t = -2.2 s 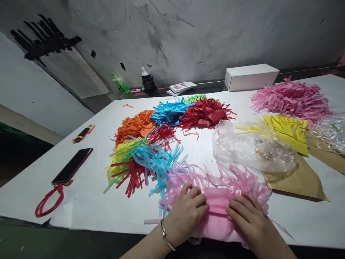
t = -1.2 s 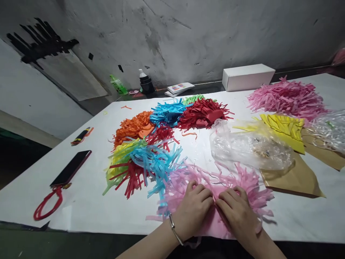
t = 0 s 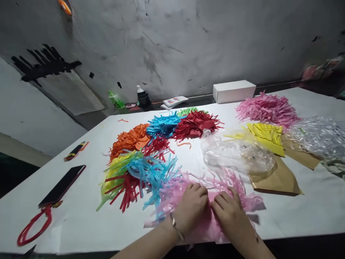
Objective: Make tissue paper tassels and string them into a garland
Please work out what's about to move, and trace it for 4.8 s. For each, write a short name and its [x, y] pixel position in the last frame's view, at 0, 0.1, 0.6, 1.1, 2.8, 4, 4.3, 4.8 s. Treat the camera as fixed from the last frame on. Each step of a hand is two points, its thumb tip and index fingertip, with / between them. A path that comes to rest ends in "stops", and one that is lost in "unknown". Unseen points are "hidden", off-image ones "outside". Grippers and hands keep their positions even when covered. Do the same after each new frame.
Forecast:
pink fringed tissue paper tassel: [210, 201] [215, 202] [251, 186] [313, 187] [243, 174] [239, 183] stops
left hand: [212, 204]/[209, 209] [215, 214]/[215, 218] [211, 216]/[216, 193] [206, 201]/[214, 194] [240, 157]/[242, 159] [231, 156]/[233, 157] [233, 156]/[233, 158] [236, 157]/[235, 159]
right hand: [219, 203]/[213, 211] [218, 199]/[214, 207] [276, 180]/[270, 179] [327, 182]/[323, 179] [252, 165]/[245, 170] [238, 165]/[237, 172] stops

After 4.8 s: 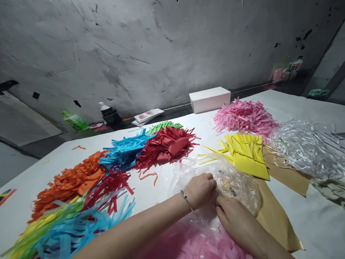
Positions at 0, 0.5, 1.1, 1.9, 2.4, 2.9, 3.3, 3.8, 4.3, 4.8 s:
pink fringed tissue paper tassel: [220, 242] [222, 242] [228, 236] [227, 238] [226, 240] [226, 241] [225, 242] [225, 241] [226, 240] [219, 232]
left hand: [214, 190]/[214, 193] [214, 184]/[225, 170] [218, 187]/[221, 189] [219, 198]/[211, 196] [216, 204]/[212, 205] [212, 203]/[215, 208] [215, 209]/[214, 209] [207, 204]/[210, 209] [199, 208]/[206, 211] [186, 206]/[188, 211]
right hand: [219, 206]/[216, 214] [221, 196]/[218, 204] [226, 190]/[222, 195] [218, 197]/[218, 208] [219, 206]/[221, 219] [217, 204]/[215, 213] [215, 207]/[212, 216] [213, 203]/[213, 213] [213, 208]/[215, 220] [216, 211]/[212, 200]

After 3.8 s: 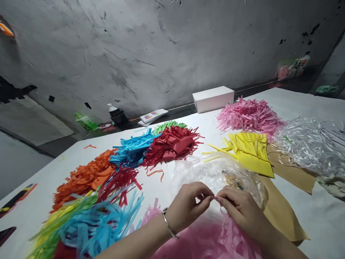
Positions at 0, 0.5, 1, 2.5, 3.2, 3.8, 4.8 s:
pink fringed tissue paper tassel: [229, 234] [230, 233] [222, 225] [106, 222] stops
left hand: [212, 197]/[214, 202] [204, 201]/[211, 204] [192, 198]/[194, 203] outside outside outside outside
right hand: [217, 197]/[217, 206] [217, 201]/[220, 212] [220, 203]/[216, 193] outside outside outside outside

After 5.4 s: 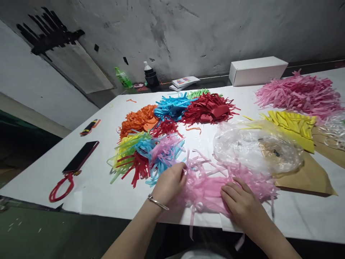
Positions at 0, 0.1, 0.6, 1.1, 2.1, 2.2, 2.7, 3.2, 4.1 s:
pink fringed tissue paper tassel: [211, 190] [212, 189] [219, 192] [218, 193] [218, 190] [216, 191] [218, 191] [214, 191] [219, 193]
left hand: [182, 174]/[187, 171] [183, 172]/[187, 166] [212, 199]/[212, 202] [205, 193]/[206, 197] [214, 193]/[216, 196] [214, 193]/[213, 198] [207, 190]/[206, 193] [209, 189]/[209, 190] [210, 190]/[209, 192]
right hand: [226, 195]/[219, 195] [227, 194]/[221, 195] [233, 201]/[224, 198] [233, 196]/[229, 198] [221, 195]/[219, 198] [222, 196]/[219, 201] [232, 188]/[232, 193] [222, 192]/[219, 202] [230, 190]/[229, 195]

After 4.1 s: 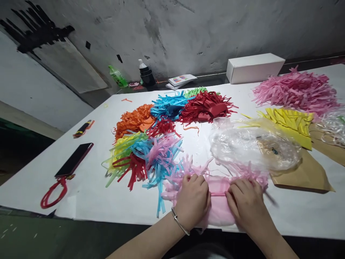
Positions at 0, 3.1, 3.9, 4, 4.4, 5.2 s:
pink fringed tissue paper tassel: [218, 193] hidden [259, 208] [257, 208] [261, 198] [278, 178]
left hand: [208, 191]/[207, 192] [218, 181]/[224, 174] [275, 198]/[254, 195] [273, 192]/[255, 194] [257, 186]/[266, 187] [251, 176]/[250, 177]

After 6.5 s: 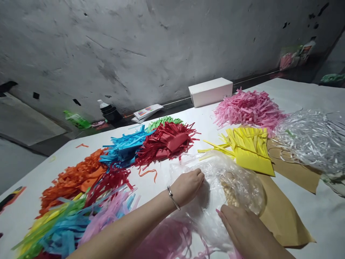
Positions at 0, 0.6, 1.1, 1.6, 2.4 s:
pink fringed tissue paper tassel: [233, 250] [231, 252] outside outside outside
left hand: [201, 182]/[203, 186] [219, 207]/[214, 201] [213, 214]/[217, 215] [211, 214]/[219, 217] [206, 222]/[214, 227]
right hand: [222, 212]/[228, 230] [223, 213]/[219, 226] [220, 220]/[221, 236] [222, 220]/[219, 233] [220, 224]/[217, 234]

